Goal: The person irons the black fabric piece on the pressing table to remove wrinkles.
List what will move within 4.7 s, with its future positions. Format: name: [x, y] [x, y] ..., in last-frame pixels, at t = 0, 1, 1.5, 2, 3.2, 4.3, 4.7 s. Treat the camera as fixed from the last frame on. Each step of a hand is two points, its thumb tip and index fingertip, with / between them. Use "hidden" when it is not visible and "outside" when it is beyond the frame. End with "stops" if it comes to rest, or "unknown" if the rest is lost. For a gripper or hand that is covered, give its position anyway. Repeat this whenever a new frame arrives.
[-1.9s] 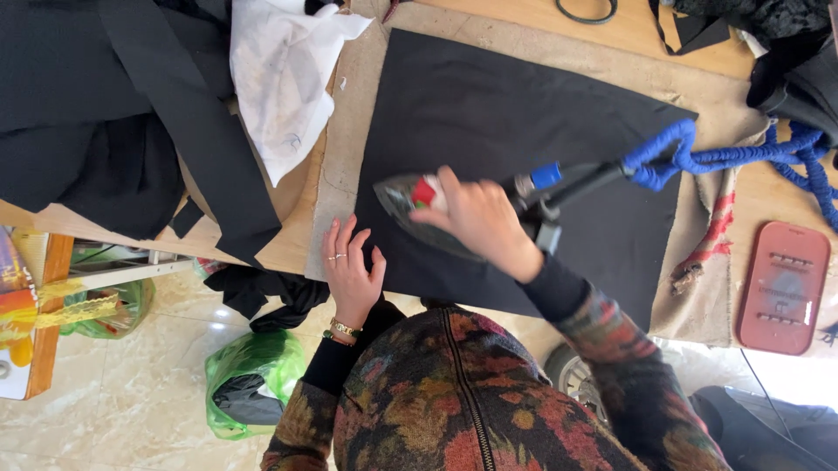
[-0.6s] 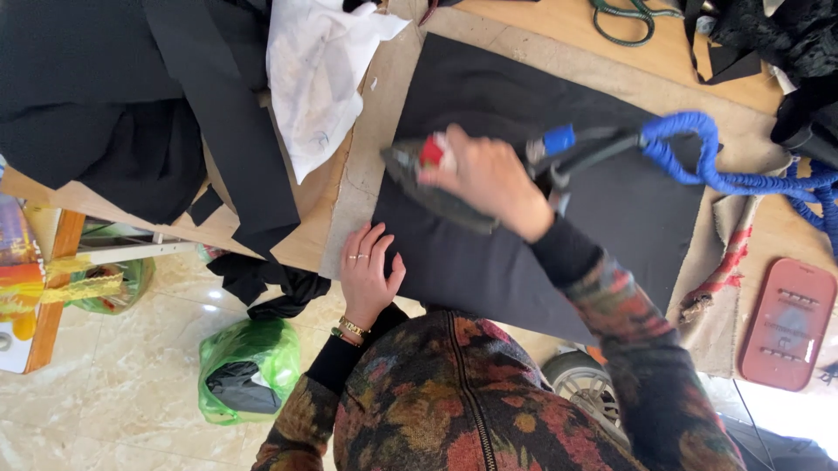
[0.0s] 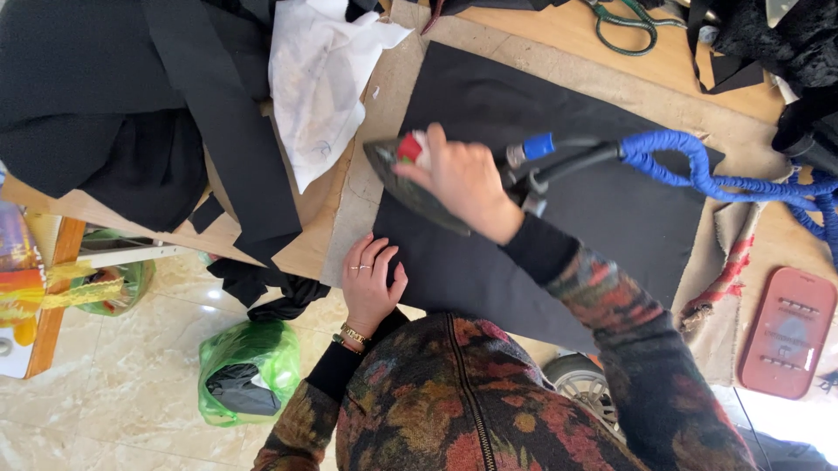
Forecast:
steam iron with red button and blue hose: [443, 181] [490, 240] [471, 163] [515, 273] [538, 144] [500, 102] [500, 103]
left hand: [400, 264]/[395, 248] [396, 261]/[394, 249] [394, 254]/[391, 241] [413, 251]/[406, 236] [499, 301]/[510, 274] [495, 313]/[521, 284] [494, 313]/[521, 285]
right hand: [398, 176]/[434, 150] [452, 245]/[483, 218] [433, 150]/[468, 128] [489, 271]/[512, 240] [505, 113]/[545, 109] [463, 59]/[499, 49] [465, 58]/[500, 50]

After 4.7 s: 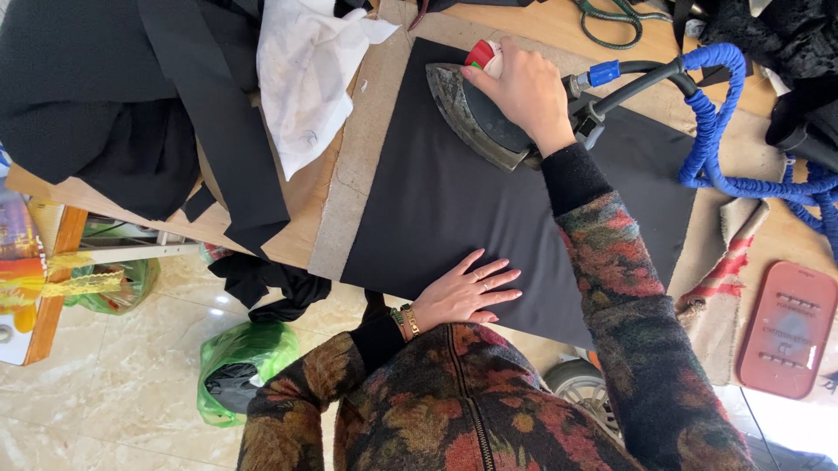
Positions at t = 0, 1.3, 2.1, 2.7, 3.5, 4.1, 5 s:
steam iron with red button and blue hose: [500, 113] [498, 111] [495, 112] [495, 111] [501, 117] [482, 120] [478, 116]
left hand: [496, 319]/[522, 291] [480, 263]/[481, 224] [432, 251]/[413, 210] [519, 328]/[544, 286] [510, 294]/[525, 250] stops
right hand: [466, 69]/[500, 62] [464, 72]/[500, 64] [460, 73]/[496, 68] [461, 74]/[498, 63] [468, 77]/[502, 84] [446, 88]/[485, 84] [440, 88]/[483, 80]

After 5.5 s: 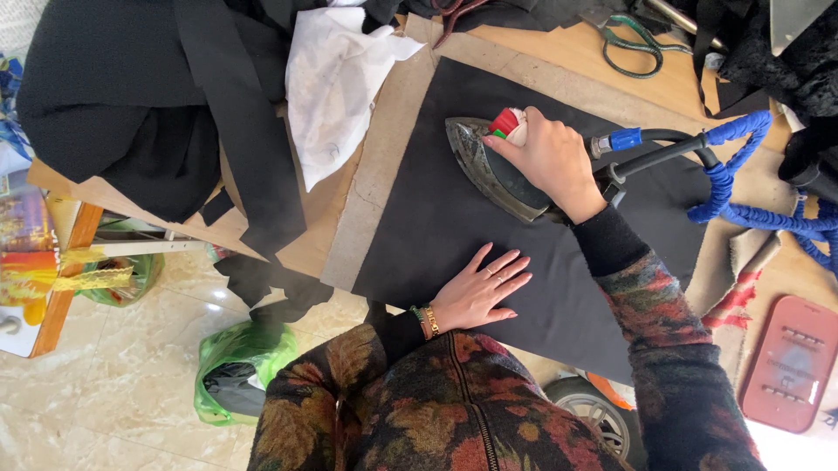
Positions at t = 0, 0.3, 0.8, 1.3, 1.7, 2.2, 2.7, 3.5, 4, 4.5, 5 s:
steam iron with red button and blue hose: [520, 166] [511, 151] [503, 129] [503, 129] [525, 210] [500, 207] [490, 143] [493, 149] [529, 256] [570, 279] [623, 212]
left hand: [516, 314]/[531, 274] [515, 314]/[532, 274] [515, 315]/[533, 274] [514, 306]/[529, 275] [518, 320]/[509, 311] [490, 312]/[481, 307] [484, 304]/[477, 306] [478, 296]/[477, 288] [473, 301]/[477, 294] [481, 305]/[470, 291] [514, 360]/[500, 343]
right hand: [488, 144]/[525, 120] [480, 125]/[518, 104] [469, 91]/[512, 90] [470, 88]/[509, 91] [496, 188]/[526, 184] [466, 194]/[501, 179] [456, 104]/[497, 106] [460, 107]/[497, 106] [497, 245]/[533, 232] [550, 264]/[579, 244] [608, 185]/[634, 178]

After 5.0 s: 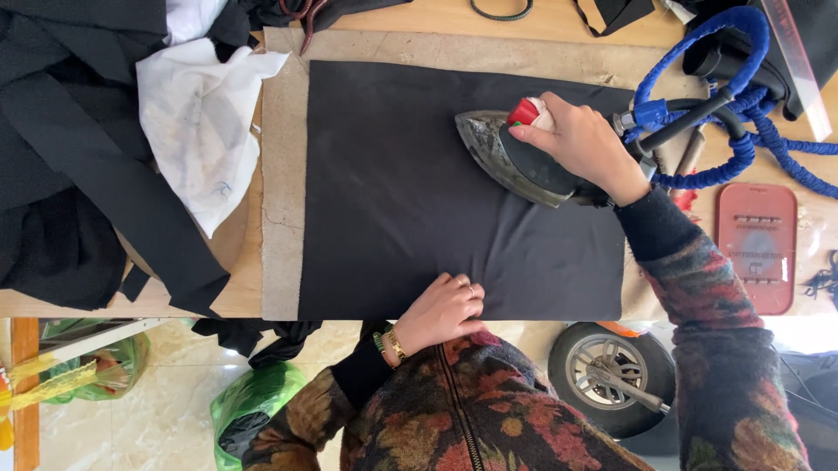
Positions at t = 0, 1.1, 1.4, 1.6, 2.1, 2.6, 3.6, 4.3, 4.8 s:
steam iron with red button and blue hose: [537, 154] [499, 161] [474, 143] [453, 130] [433, 116] [471, 169] [445, 113] [451, 115] [542, 186]
left hand: [486, 328]/[469, 316] [408, 282]/[371, 243] [394, 289]/[342, 255] [385, 280]/[336, 253] [374, 267]/[330, 239] [374, 265]/[329, 239] [365, 252]/[324, 228] [362, 247]/[321, 224] [369, 249]/[328, 224]
right hand: [512, 133]/[538, 118] [470, 148]/[492, 126] [439, 127]/[465, 103] [417, 105]/[451, 97] [389, 81]/[429, 81] [433, 153]/[463, 135] [401, 78]/[444, 77] [409, 74]/[449, 72] [515, 166]/[540, 154]

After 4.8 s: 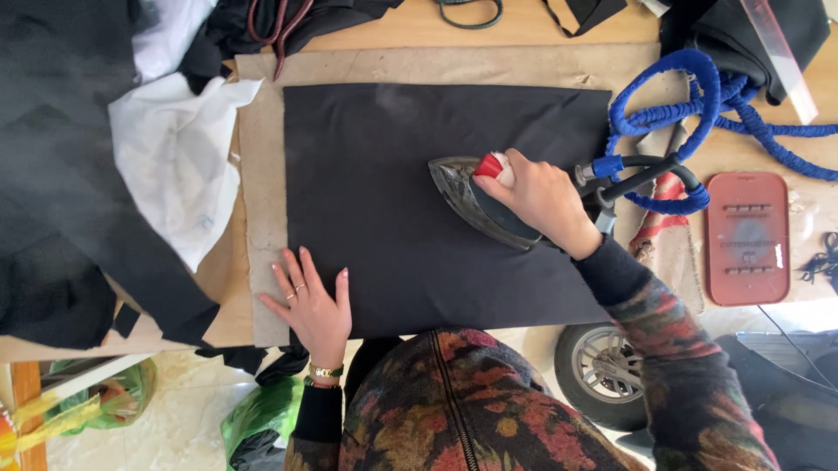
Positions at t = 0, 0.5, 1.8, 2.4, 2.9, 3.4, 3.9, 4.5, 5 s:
steam iron with red button and blue hose: [511, 198] [552, 128] [452, 182] [356, 136] [387, 190] [385, 217] [347, 159] [368, 188] [386, 186]
right hand: [482, 180]/[508, 165] [529, 114]/[568, 102] [413, 189]/[441, 155] [296, 120]/[337, 96] [339, 182]/[371, 162] [345, 223]/[371, 193] [288, 145]/[333, 126] [323, 183]/[359, 156] [335, 178]/[370, 155]

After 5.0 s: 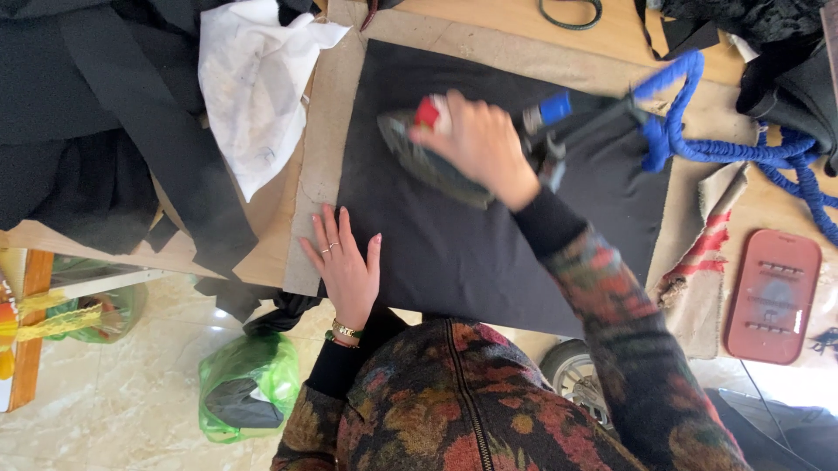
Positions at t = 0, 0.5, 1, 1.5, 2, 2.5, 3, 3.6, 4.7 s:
steam iron with red button and blue hose: [458, 154] [453, 184] [463, 160] [535, 231] [547, 154] [561, 296] [625, 166] [589, 293] [562, 260]
left hand: [381, 234]/[344, 210] [375, 237]/[343, 212] [379, 238]/[350, 213] [390, 220]/[379, 227] [389, 218]/[377, 218] [408, 220]/[396, 210] [405, 217]/[392, 202] [426, 223]/[406, 194] [380, 117]/[362, 92]
right hand: [412, 134]/[449, 120] [410, 181]/[445, 155] [420, 146]/[458, 127] [496, 229]/[538, 215] [513, 127]/[549, 113] [524, 301]/[568, 285] [598, 158]/[644, 133] [550, 318]/[584, 294] [521, 281]/[565, 269]

